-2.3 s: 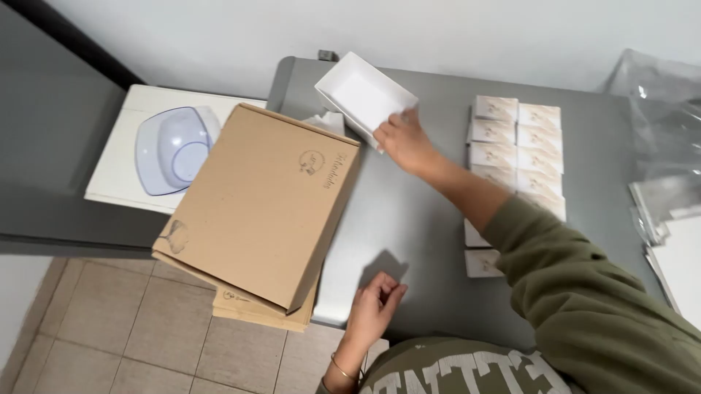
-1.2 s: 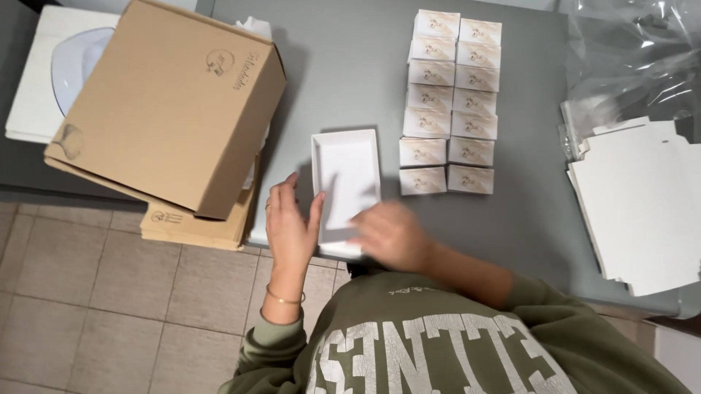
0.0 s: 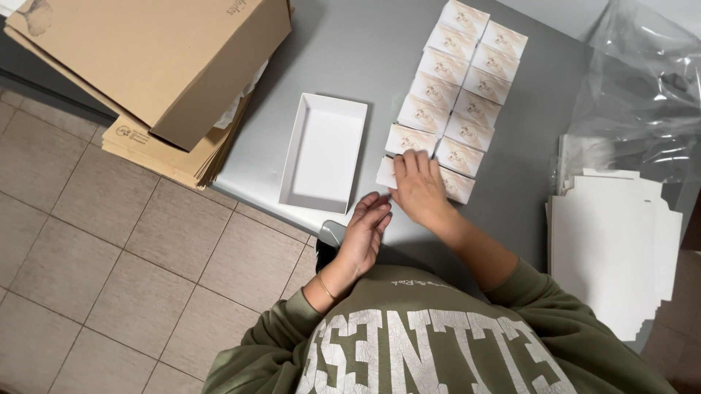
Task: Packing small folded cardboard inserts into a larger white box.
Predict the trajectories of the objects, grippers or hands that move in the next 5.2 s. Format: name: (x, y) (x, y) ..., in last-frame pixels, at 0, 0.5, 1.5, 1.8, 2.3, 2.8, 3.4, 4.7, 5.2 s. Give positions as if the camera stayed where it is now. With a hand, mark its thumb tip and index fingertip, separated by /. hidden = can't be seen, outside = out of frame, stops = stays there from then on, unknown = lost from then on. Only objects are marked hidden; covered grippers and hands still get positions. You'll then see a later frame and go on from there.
stack of folded cardboard inserts: (391, 174) (387, 181) (396, 203) (400, 202) (397, 199) (400, 200) (402, 203) (414, 198) (413, 196)
stack of folded cardboard inserts: (456, 185) (456, 185) (456, 185) (459, 167) (459, 178) (452, 184) (424, 182) hidden hidden
left hand: (381, 208)/(379, 193) (379, 207)/(379, 193) (391, 190)/(404, 184) (397, 190)/(408, 184) (396, 192)/(403, 183) (396, 194)/(409, 187) (417, 200)/(417, 183) (414, 228)/(398, 154) (406, 213)/(395, 186)
right hand: (392, 192)/(397, 157) (390, 200)/(395, 167) (445, 176)/(485, 167) (438, 177)/(482, 167) (437, 187)/(477, 181) (431, 195)/(463, 196) (424, 193)/(419, 188) (398, 213)/(402, 192) (398, 206)/(402, 187)

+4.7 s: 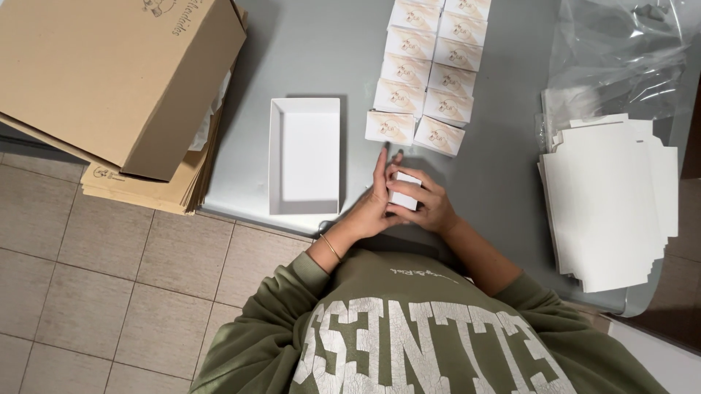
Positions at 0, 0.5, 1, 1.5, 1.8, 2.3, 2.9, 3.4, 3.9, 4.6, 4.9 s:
stack of folded cardboard inserts: (404, 190) (402, 188) (404, 202) (303, 119) (300, 122) (299, 114) (301, 112) (298, 107) stops
stack of folded cardboard inserts: (439, 136) (439, 136) (439, 136) (439, 136) (439, 136) (439, 136) (439, 136) (439, 136) (454, 136) (452, 144) (449, 147)
left hand: (408, 220)/(381, 149) (399, 205)/(384, 180) (398, 216)/(392, 185) (294, 164)/(270, 138) (308, 155)/(281, 126) (295, 151)/(289, 130) (306, 132)/(291, 87) (304, 133)/(286, 74) (303, 140)/(272, 72) (428, 250)/(432, 221) (436, 218)/(433, 201)
right hand: (390, 207)/(391, 185) (389, 200)/(391, 180) (427, 210)/(403, 183) (316, 131)/(310, 102) (314, 132)/(305, 106) (312, 127)/(303, 94) (317, 134)/(310, 77) (455, 143)/(484, 101) (446, 156)/(485, 125) (446, 168)/(471, 141) (440, 172)/(467, 146)

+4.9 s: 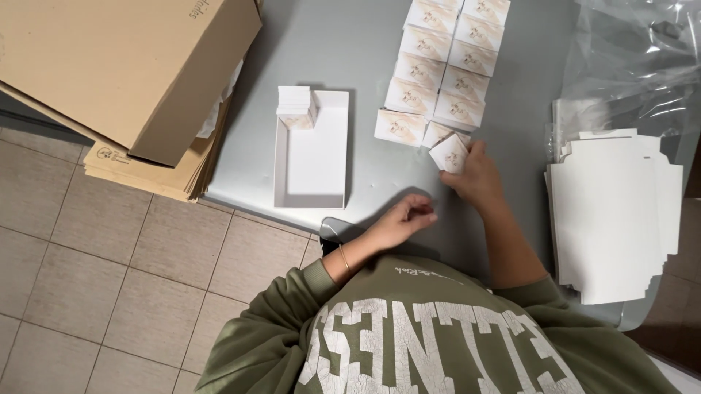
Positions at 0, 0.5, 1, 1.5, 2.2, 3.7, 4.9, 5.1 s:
stack of folded cardboard inserts: (450, 153) (402, 190) (408, 191) (397, 186) (391, 186) (382, 183) (399, 181) (398, 183)
stack of folded cardboard inserts: (400, 127) (400, 127) (400, 127) (400, 127) (391, 122) (406, 150) (402, 160) hidden
left hand: (434, 223)/(431, 206) (403, 185)/(416, 177) (405, 191)/(401, 181) (390, 186)/(399, 174) (385, 187)/(394, 173) (370, 173)/(388, 164) (378, 174)/(405, 165) (392, 183)/(397, 163)
right hand: (440, 177)/(468, 153) (442, 168)/(456, 146) (448, 179)/(464, 175) (418, 186)/(410, 175) (395, 144)/(396, 110) (391, 166)/(413, 141) (393, 181)/(401, 145) (412, 150)/(394, 142)

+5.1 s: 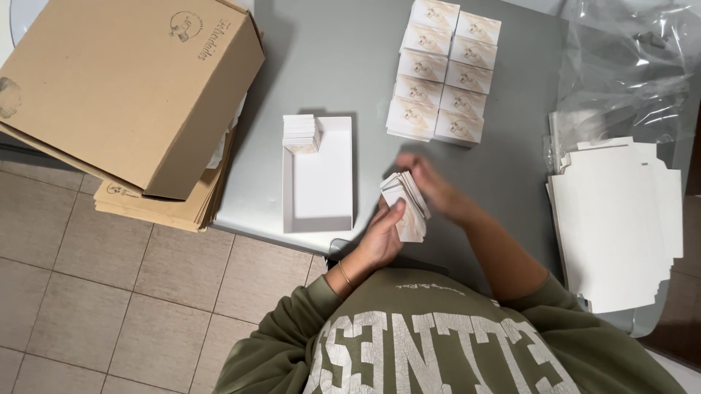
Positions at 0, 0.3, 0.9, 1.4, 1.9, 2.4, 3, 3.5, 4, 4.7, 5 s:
stack of folded cardboard inserts: (405, 206) (401, 201) (404, 201) (403, 202) (396, 200) (393, 200) (401, 203) (414, 193) (414, 202) stops
stack of folded cardboard inserts: (412, 118) (412, 118) (409, 117) (404, 124) (397, 141) (413, 146) (415, 173) hidden hidden hidden hidden
left hand: (397, 202)/(401, 180) (396, 198)/(399, 181) (397, 198)/(401, 179) (397, 199)/(401, 181) (387, 202)/(393, 183) (388, 203)/(390, 181) (407, 216)/(387, 170) (416, 221)/(387, 167) (420, 230)/(394, 169) (414, 241)/(367, 182) (309, 208)/(313, 173)
right hand: (416, 169)/(397, 161) (405, 141)/(414, 100) (407, 139)/(414, 103) (407, 146)/(412, 110) (404, 164)/(405, 129) (398, 160)/(401, 140) (417, 175)/(424, 165) (408, 222)/(417, 168) (404, 240)/(415, 166) (413, 230)/(412, 181) (413, 227)/(413, 181)

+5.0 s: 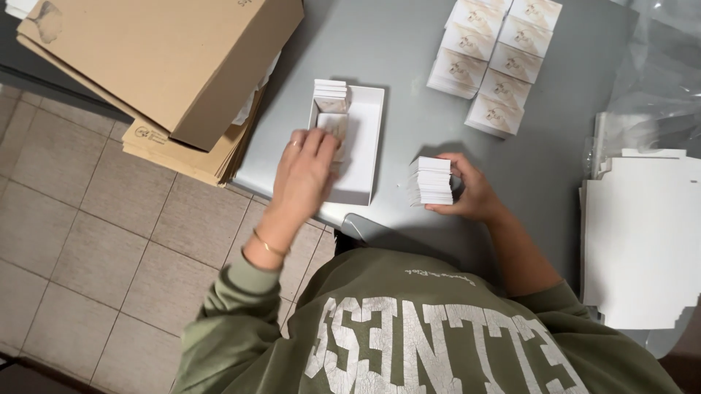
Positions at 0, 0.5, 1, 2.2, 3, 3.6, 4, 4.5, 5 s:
stack of folded cardboard inserts: (331, 96) (331, 96) (331, 96) (334, 95) (339, 95) (350, 96) stops
stack of folded cardboard inserts: (433, 181) (433, 179) (436, 176) (363, 231) (356, 138) (348, 134) (348, 136) stops
left hand: (328, 173)/(336, 138) (325, 174)/(346, 130) (328, 167)/(352, 127) (335, 148)/(341, 137) (335, 112)/(343, 74) (347, 95)/(355, 81) (383, 124)/(356, 73) (382, 134)/(356, 81) (313, 108)/(334, 82)
right hand: (430, 208)/(436, 161) (430, 206)/(435, 158) (434, 203)/(441, 156) (386, 251)/(345, 214) (356, 170)/(356, 115) (347, 161)/(362, 113) (342, 159)/(375, 107) (340, 162)/(369, 104) (371, 115)/(370, 97)

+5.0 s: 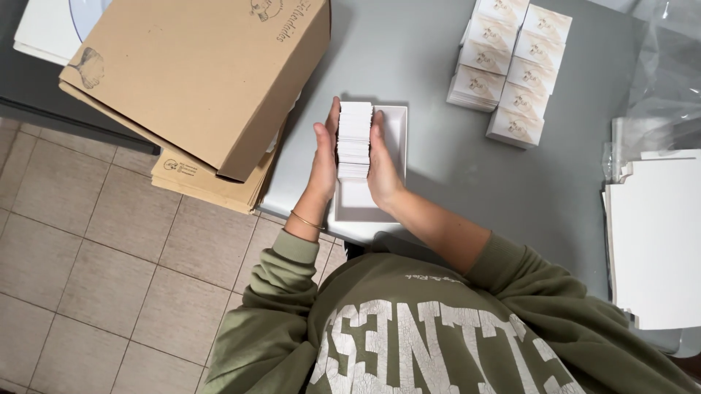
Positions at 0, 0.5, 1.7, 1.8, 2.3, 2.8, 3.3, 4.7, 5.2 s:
stack of folded cardboard inserts: (515, 128) (515, 128) (515, 128) (515, 128) (515, 128) (509, 126) (511, 127) (422, 162) (368, 184)
left hand: (317, 124)/(338, 98) (329, 128)/(345, 98) (347, 172)/(346, 98) (351, 174)/(343, 100) (350, 178)/(346, 102) (358, 179)/(346, 103) (358, 175)/(364, 134) (342, 170)/(359, 150) (349, 173)/(344, 158)
right hand: (374, 128)/(373, 111) (389, 120)/(372, 105) (376, 221)/(381, 219) (382, 219)/(386, 217) (505, 137)/(535, 133) (484, 122)/(544, 120) (488, 125)/(510, 130) (443, 168)/(424, 140) (374, 191)/(372, 166)

